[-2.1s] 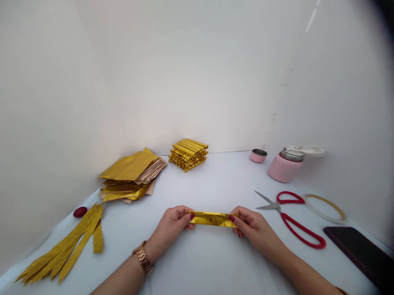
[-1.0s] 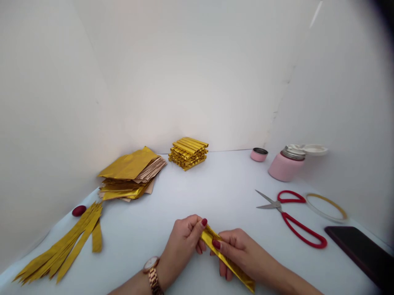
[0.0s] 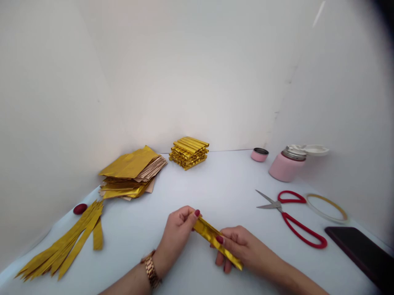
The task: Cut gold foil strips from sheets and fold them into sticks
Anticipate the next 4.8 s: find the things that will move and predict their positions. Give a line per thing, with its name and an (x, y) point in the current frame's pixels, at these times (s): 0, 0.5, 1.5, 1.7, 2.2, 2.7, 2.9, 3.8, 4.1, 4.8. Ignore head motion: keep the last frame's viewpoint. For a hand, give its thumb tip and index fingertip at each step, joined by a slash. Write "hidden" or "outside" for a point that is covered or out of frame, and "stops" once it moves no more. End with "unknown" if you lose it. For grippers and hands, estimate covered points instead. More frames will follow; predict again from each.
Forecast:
folded gold foil piece: (216, 240) (211, 219) (220, 236) (221, 238) (220, 237) (220, 217) (212, 215) (217, 252) (216, 260) (214, 217)
left hand: (201, 211)/(200, 224) (193, 203)/(193, 216) (223, 246)/(219, 252) (223, 250)/(216, 255) (222, 250)/(216, 255) (202, 213)/(204, 224) (192, 204)/(194, 215) (214, 226)/(209, 238) (224, 251)/(217, 257) (195, 211)/(194, 222)
right hand: (217, 235)/(216, 252) (226, 215)/(229, 227) (222, 222)/(228, 240) (232, 211)/(236, 231) (231, 214)/(223, 223) (239, 205)/(241, 217) (233, 210)/(235, 224) (212, 239)/(214, 248) (223, 221)/(224, 229) (234, 208)/(236, 215)

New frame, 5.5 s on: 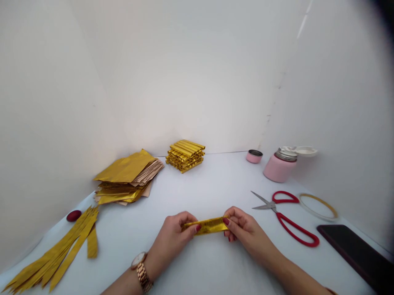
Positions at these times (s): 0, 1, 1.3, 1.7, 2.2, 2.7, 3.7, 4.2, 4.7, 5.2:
folded gold foil piece: (207, 226) (208, 222) (208, 222) (208, 220) (204, 224) (203, 242) (206, 241) (207, 242) (207, 240) (208, 238)
left hand: (197, 223)/(196, 226) (193, 220)/(200, 221) (194, 219)/(200, 219) (194, 221)/(200, 218) (192, 232)/(196, 236) (192, 255)/(200, 254) (189, 252)/(198, 257) (186, 255)/(190, 253) (185, 248)/(189, 256) (186, 248)/(191, 249)
right hand: (224, 217)/(226, 222) (224, 215)/(223, 216) (224, 215)/(224, 215) (224, 215)/(226, 215) (230, 232)/(227, 235) (219, 251)/(207, 242) (236, 252)/(231, 257) (235, 252)/(231, 261) (233, 246)/(234, 258) (234, 245)/(234, 256)

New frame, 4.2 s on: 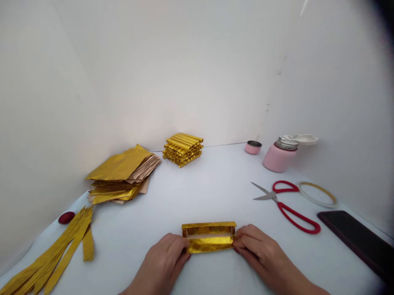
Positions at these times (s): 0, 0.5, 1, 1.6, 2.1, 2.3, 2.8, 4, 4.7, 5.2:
left hand: (188, 251)/(192, 249) (187, 245)/(191, 252) (188, 245)/(194, 245) (189, 249)/(192, 243) (184, 239)/(187, 250) (184, 239)/(184, 249) (182, 241)/(182, 248) (181, 240)/(182, 247) (187, 245)/(209, 242) (216, 286)/(211, 247)
right hand: (238, 245)/(235, 254) (236, 239)/(237, 250) (237, 238)/(238, 249) (236, 238)/(240, 249) (237, 235)/(239, 246) (237, 235)/(239, 245) (236, 234)/(239, 243) (236, 233)/(239, 241) (238, 234)/(239, 239) (233, 246)/(222, 243)

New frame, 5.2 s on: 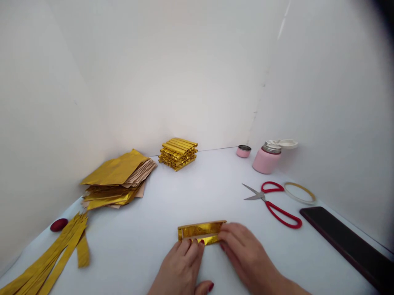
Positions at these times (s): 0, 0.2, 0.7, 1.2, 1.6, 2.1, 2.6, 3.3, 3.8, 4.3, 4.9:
folded gold foil piece: (202, 234) (204, 234) (203, 235) (203, 234) (197, 211) stops
left hand: (211, 283)/(206, 247) (210, 285)/(206, 248) (195, 281)/(200, 252) (194, 273)/(195, 249) (201, 238)/(196, 218) (195, 235)/(190, 219) (195, 235)/(189, 218) (195, 236)/(190, 219) (196, 236)/(189, 222) (197, 234)/(188, 224) (199, 233)/(192, 218)
right hand: (226, 242)/(216, 241) (214, 263)/(200, 252) (236, 252)/(219, 246) (233, 255)/(218, 250) (209, 227)/(202, 221) (213, 220)/(208, 218) (217, 220)/(210, 219) (216, 219)/(208, 223) (218, 220)/(211, 225) (217, 222)/(210, 227) (211, 227)/(206, 221)

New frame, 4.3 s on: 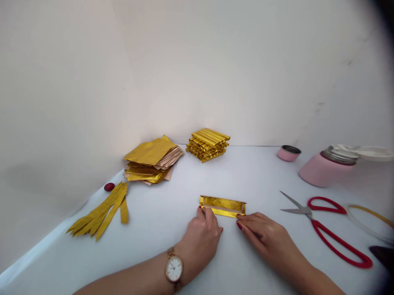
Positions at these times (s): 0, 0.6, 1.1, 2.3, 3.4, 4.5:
folded gold foil piece: (223, 207) (223, 207) (222, 207) (222, 218) (218, 227) (215, 227)
left hand: (219, 228)/(210, 216) (221, 228)/(215, 212) (211, 228)/(209, 210) (220, 223)/(214, 201) (207, 242)/(227, 234) (218, 235)/(221, 236)
right hand: (245, 224)/(235, 226) (236, 227)/(230, 220) (243, 227)/(239, 221) (220, 260)/(219, 244) (248, 220)/(237, 215) (237, 230)/(232, 236)

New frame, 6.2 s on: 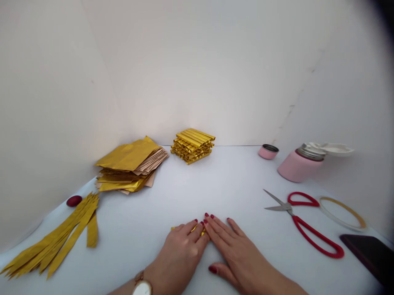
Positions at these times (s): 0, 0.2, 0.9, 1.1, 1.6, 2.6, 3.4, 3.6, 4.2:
folded gold foil piece: (199, 231) (200, 232) (193, 232) (193, 233) (195, 232) (195, 232) (200, 235) (204, 241) (210, 241)
left hand: (202, 244)/(212, 231) (195, 240)/(208, 228) (175, 230)/(172, 242) (176, 232)/(171, 242) (179, 248)/(195, 233) (177, 248)/(185, 234) (190, 235)/(191, 234) (193, 241)/(193, 239) (198, 228)/(201, 233)
right hand: (214, 256)/(205, 224) (210, 265)/(202, 226) (211, 263)/(201, 226) (211, 265)/(201, 226) (212, 264)/(201, 227) (213, 271)/(205, 228) (218, 249)/(206, 229) (220, 244)/(213, 239) (215, 253)/(212, 267)

